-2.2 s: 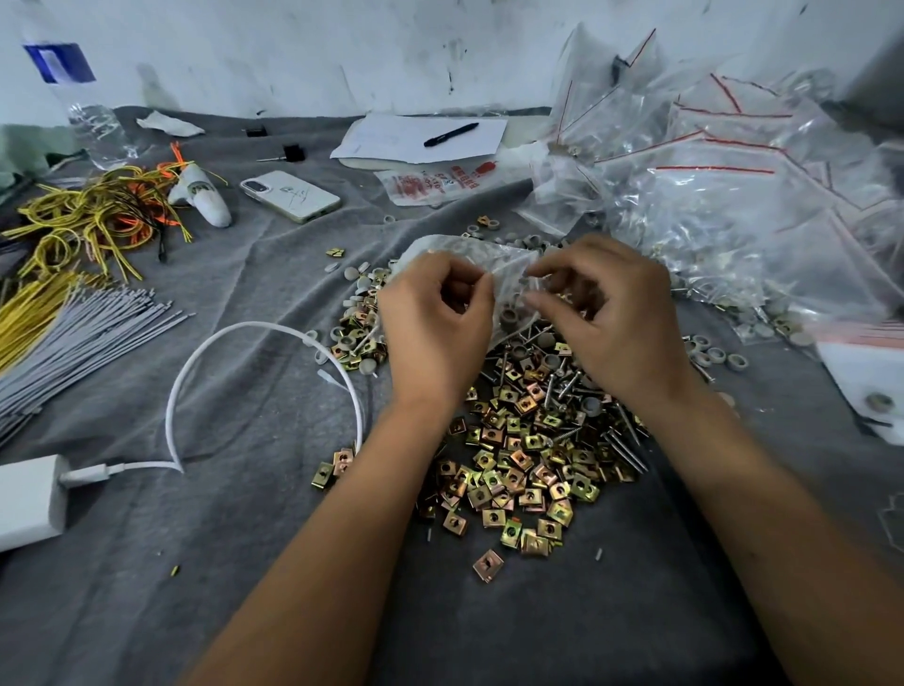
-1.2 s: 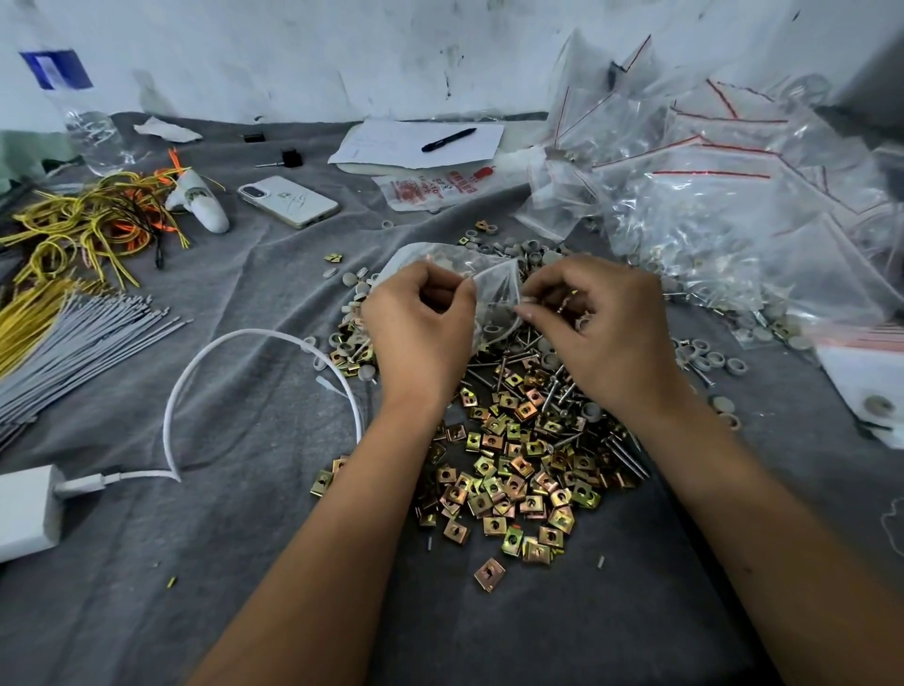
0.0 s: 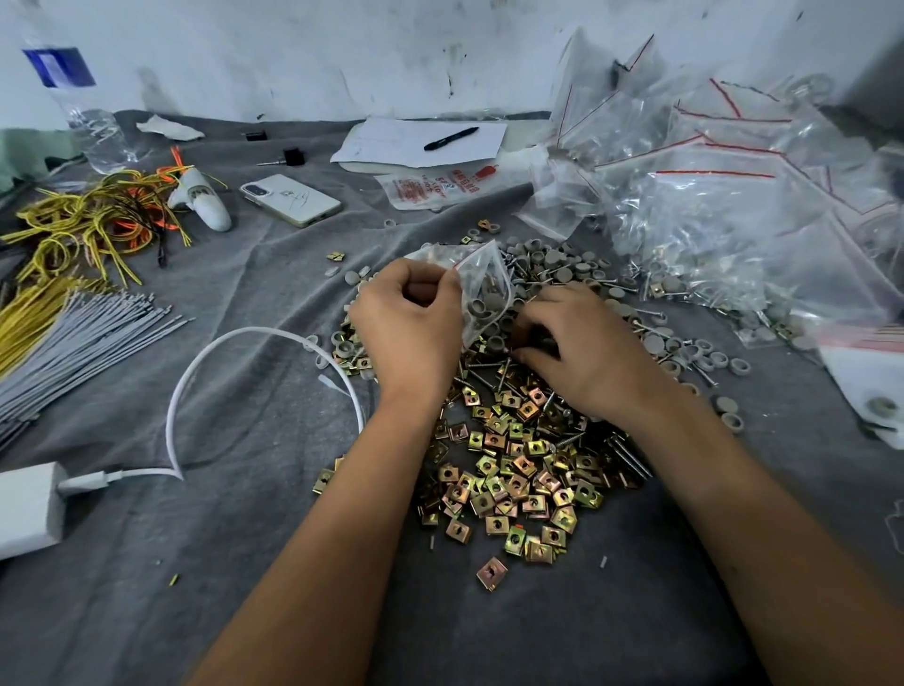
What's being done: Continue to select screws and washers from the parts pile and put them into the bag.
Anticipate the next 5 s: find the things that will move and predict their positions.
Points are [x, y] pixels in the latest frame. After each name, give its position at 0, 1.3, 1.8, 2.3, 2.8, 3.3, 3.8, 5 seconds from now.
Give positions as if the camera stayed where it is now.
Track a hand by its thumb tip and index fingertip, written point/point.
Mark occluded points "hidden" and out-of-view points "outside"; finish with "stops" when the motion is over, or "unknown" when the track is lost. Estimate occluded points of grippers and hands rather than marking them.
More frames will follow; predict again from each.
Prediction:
clear zip bag of screws and washers: [477, 287] [492, 291] [485, 289] [497, 291] [491, 291] [489, 290] [489, 282] [472, 317]
left hand: [448, 270]/[453, 279] [469, 276]/[467, 284] [456, 270]/[462, 278] [481, 280]/[482, 291] [466, 273]/[471, 281] [465, 274]/[469, 280] [496, 290]/[493, 301] [446, 288]/[451, 278]
right hand: [514, 350]/[516, 331] [530, 288]/[515, 270] [522, 335]/[536, 328] [528, 299]/[540, 286] [535, 300]/[535, 289] [537, 320]/[533, 313] [522, 329]/[511, 305] [544, 338]/[548, 319]

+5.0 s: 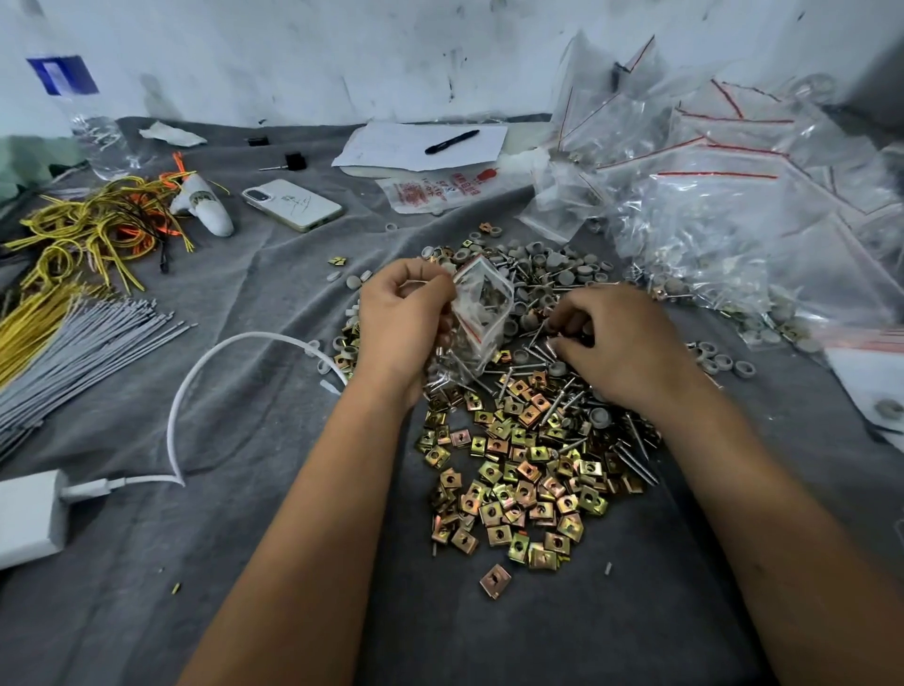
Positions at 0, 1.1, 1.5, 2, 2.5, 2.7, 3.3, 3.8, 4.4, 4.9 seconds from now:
clear zip bag of screws and washers: [473, 321] [480, 321] [482, 322] [477, 318] [453, 309] [453, 308] [451, 305] [431, 306] [440, 296] [480, 318]
left hand: [447, 292]/[452, 283] [453, 296]/[459, 287] [456, 292]/[461, 288] [453, 286]/[459, 279] [417, 273]/[416, 269] [414, 275]/[414, 272] [417, 270]/[419, 269] [385, 262]/[384, 262] [410, 277]/[395, 280] [468, 282]/[462, 294]
right hand: [546, 341]/[550, 323] [535, 323]/[559, 322] [533, 303]/[526, 276] [534, 297]/[532, 311] [490, 355]/[501, 335] [491, 356]/[499, 344] [511, 333]/[506, 318] [479, 351]/[467, 321] [504, 326]/[503, 312] [504, 323]/[504, 302]

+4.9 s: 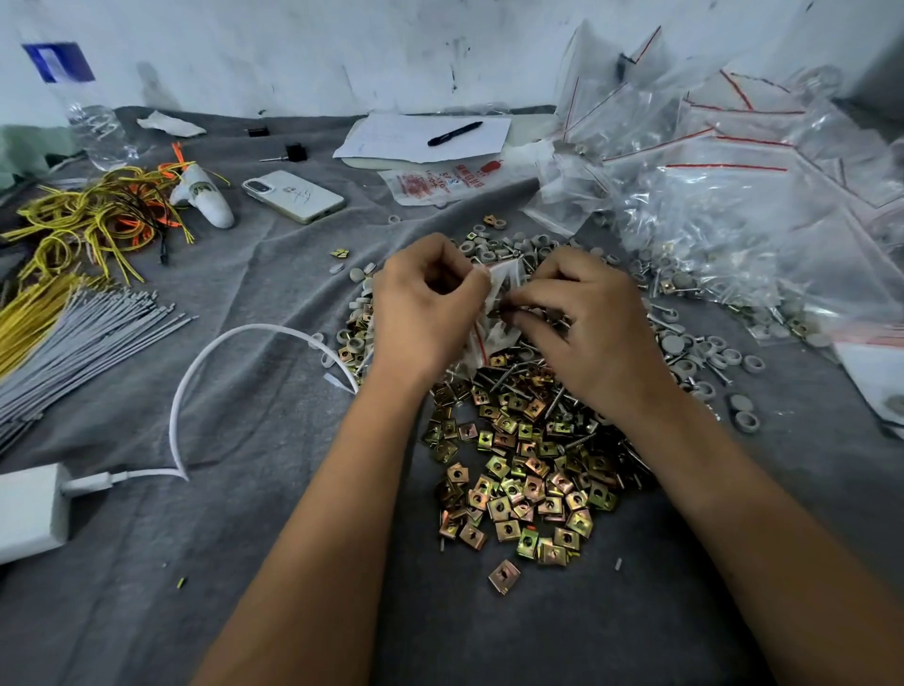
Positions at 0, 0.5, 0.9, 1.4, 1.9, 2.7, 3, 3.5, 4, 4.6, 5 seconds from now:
clear zip bag of screws and washers: [487, 311] [460, 308] [460, 310] [445, 306] [448, 310] [464, 311] [438, 303] [443, 303] [440, 304] [485, 320] [489, 319]
left hand: [475, 274]/[469, 287] [459, 266]/[441, 271] [462, 265]/[442, 270] [441, 260]/[424, 264] [436, 268]/[427, 269] [445, 266]/[445, 273] [414, 261]/[408, 266] [419, 259]/[412, 265] [417, 261]/[411, 267] [479, 286]/[472, 295] [480, 285]/[473, 293]
right hand: [512, 316]/[512, 295] [528, 284]/[526, 272] [521, 287]/[527, 273] [486, 349]/[497, 318] [481, 356]/[480, 322] [525, 282]/[527, 263] [497, 347]/[492, 324] [504, 327]/[499, 305] [504, 318]/[512, 327] [510, 312]/[523, 308] [516, 288]/[531, 275]

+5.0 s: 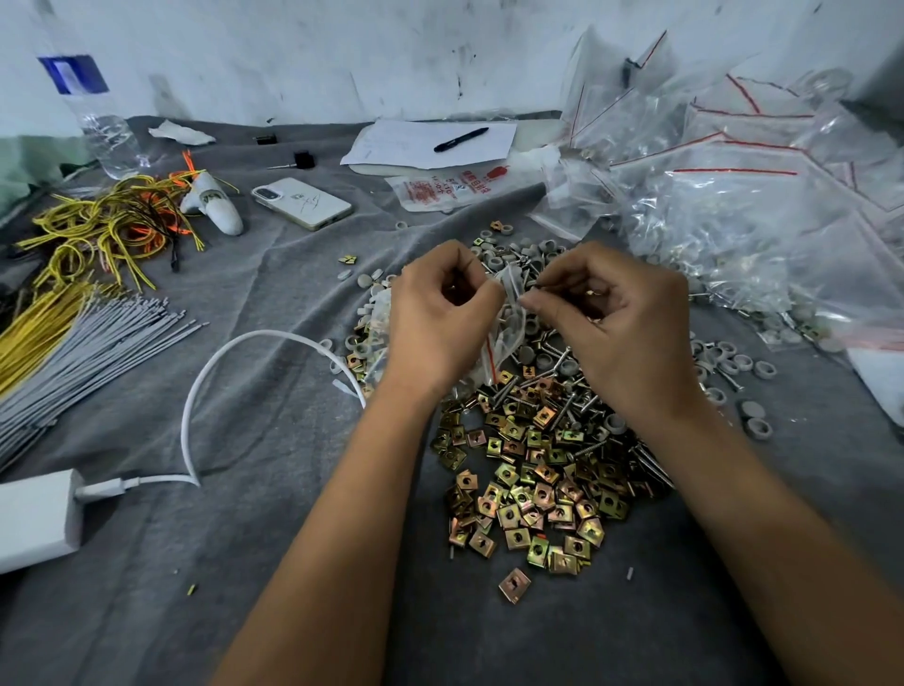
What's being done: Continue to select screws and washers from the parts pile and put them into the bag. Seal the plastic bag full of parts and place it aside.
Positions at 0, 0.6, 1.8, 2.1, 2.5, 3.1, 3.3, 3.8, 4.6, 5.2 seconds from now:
clear zip bag of screws and washers: [497, 325] [483, 311] [507, 266] [510, 329] [527, 328] [539, 338] [535, 333] [518, 369] [529, 375] [526, 373]
left hand: [488, 291]/[481, 300] [474, 255]/[460, 277] [452, 261]/[474, 275] [467, 265]/[474, 274] [535, 310]/[505, 287] [544, 353]/[519, 301] [542, 337]/[510, 290] [536, 290]/[523, 279] [533, 309]/[526, 303] [531, 302]/[520, 298]
right hand: [525, 295]/[539, 282] [488, 323]/[502, 298] [540, 300]/[542, 306] [559, 268]/[542, 306] [614, 237]/[584, 259] [616, 227]/[598, 269] [611, 243]/[594, 275] [548, 280]/[540, 289] [546, 302]/[549, 297] [545, 295]/[545, 291]

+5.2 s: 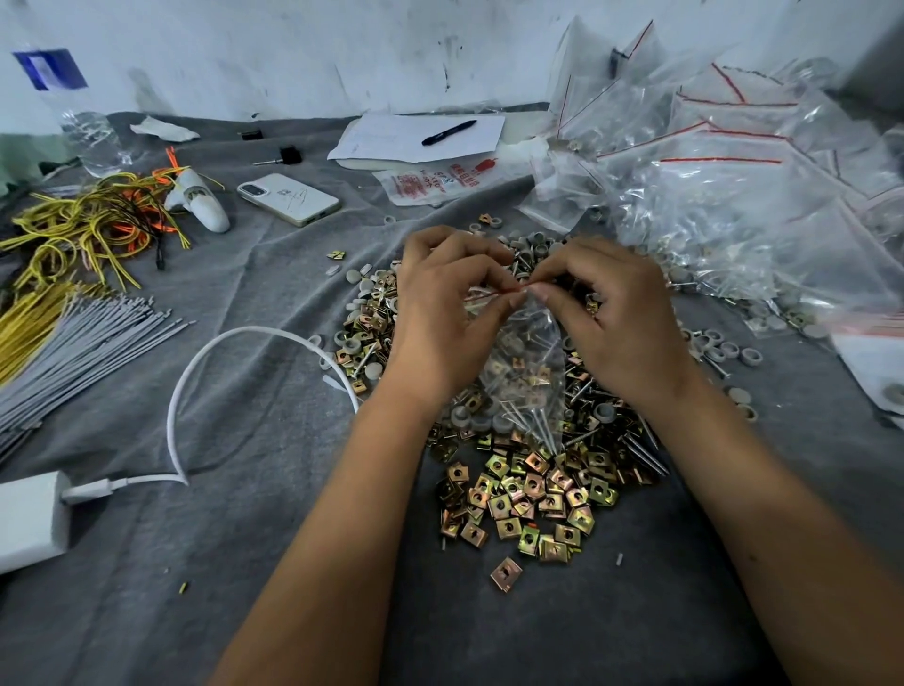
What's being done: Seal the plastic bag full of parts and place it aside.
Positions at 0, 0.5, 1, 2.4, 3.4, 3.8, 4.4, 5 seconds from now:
clear zip bag of screws and washers: [516, 365] [509, 361] [510, 356] [506, 349] [601, 302] [726, 210] outside outside
stack of empty zip bags: [873, 366] [873, 366] [873, 366] [873, 366] [873, 366] [873, 366] outside [772, 407]
left hand: [519, 294]/[508, 290] [504, 293]/[495, 289] [493, 290]/[491, 286] [483, 277]/[474, 284] [502, 276]/[493, 272] [582, 244]/[570, 205] outside [750, 295]/[740, 278]
right hand: [533, 287]/[533, 282] [547, 276]/[549, 275] [557, 271]/[559, 270] [565, 264]/[565, 258] [620, 234]/[622, 252] [725, 179]/[717, 229] [895, 361]/outside [810, 357]/[840, 344]

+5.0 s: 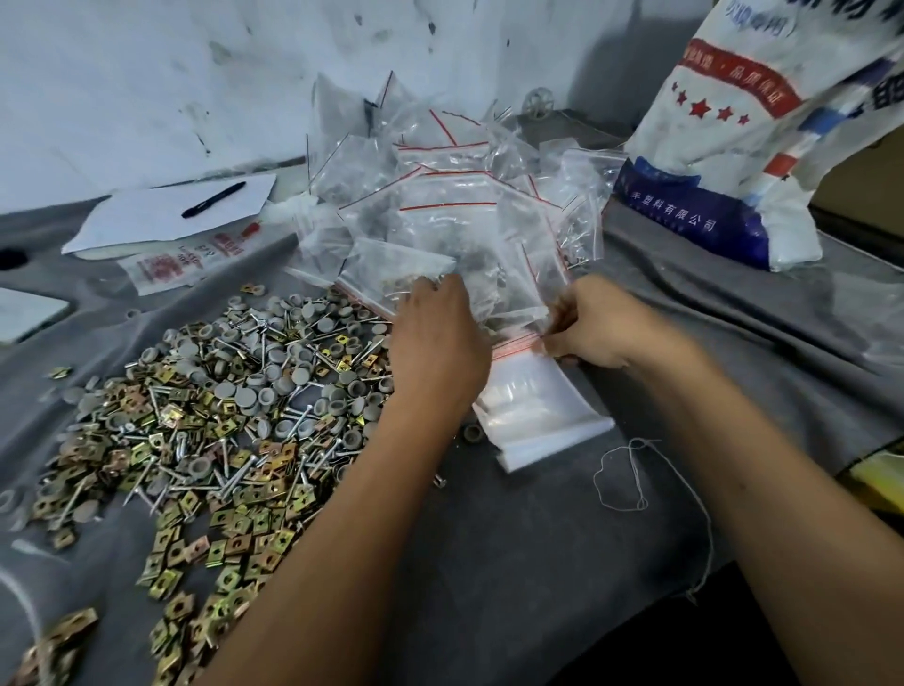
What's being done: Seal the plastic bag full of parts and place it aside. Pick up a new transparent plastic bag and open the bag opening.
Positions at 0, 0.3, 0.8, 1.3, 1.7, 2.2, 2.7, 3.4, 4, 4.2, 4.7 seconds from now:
empty clear zip bag: hidden hidden hidden hidden hidden hidden [562, 384] [580, 391] [728, 266] [615, 216] [337, 316]
stack of empty zip bags: [534, 400] [531, 404] [553, 350] [546, 381] [551, 383] [548, 384] [542, 387] [539, 385] [561, 373] [566, 367] [585, 370]
left hand: [465, 319]/[458, 304] [523, 333]/[495, 319] [479, 363]/[483, 354] [474, 338]/[468, 342] [502, 337]/[498, 349] [497, 348]/[500, 351] [516, 347]/[494, 347] [499, 361]/[480, 346] [511, 356]/[486, 348] [497, 341]/[484, 346] [246, 311]/[259, 322]
right hand: [533, 356]/[549, 340] [516, 345]/[526, 297] [507, 321]/[481, 297] [508, 360]/[512, 340] [526, 362]/[531, 362] [493, 366]/[538, 378] [522, 360]/[536, 384] [523, 364]/[540, 377] [824, 224]/[844, 205] [664, 200]/[675, 162] [386, 310]/[371, 340]

